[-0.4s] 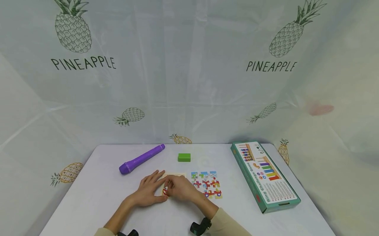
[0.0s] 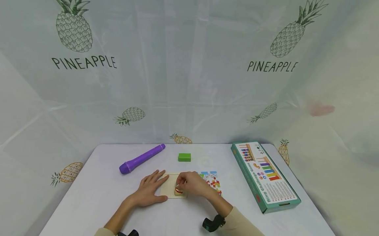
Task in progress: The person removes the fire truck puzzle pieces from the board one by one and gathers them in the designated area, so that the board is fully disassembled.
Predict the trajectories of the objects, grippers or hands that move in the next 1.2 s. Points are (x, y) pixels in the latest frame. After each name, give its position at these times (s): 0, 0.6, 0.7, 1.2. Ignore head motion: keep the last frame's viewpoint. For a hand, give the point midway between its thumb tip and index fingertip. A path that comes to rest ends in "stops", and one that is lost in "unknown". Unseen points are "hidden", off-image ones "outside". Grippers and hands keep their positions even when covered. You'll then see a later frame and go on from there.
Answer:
fire truck puzzle piece: (178, 191) (196, 194) (196, 195) hidden
right hand: (179, 190) (196, 193) (196, 193) unknown

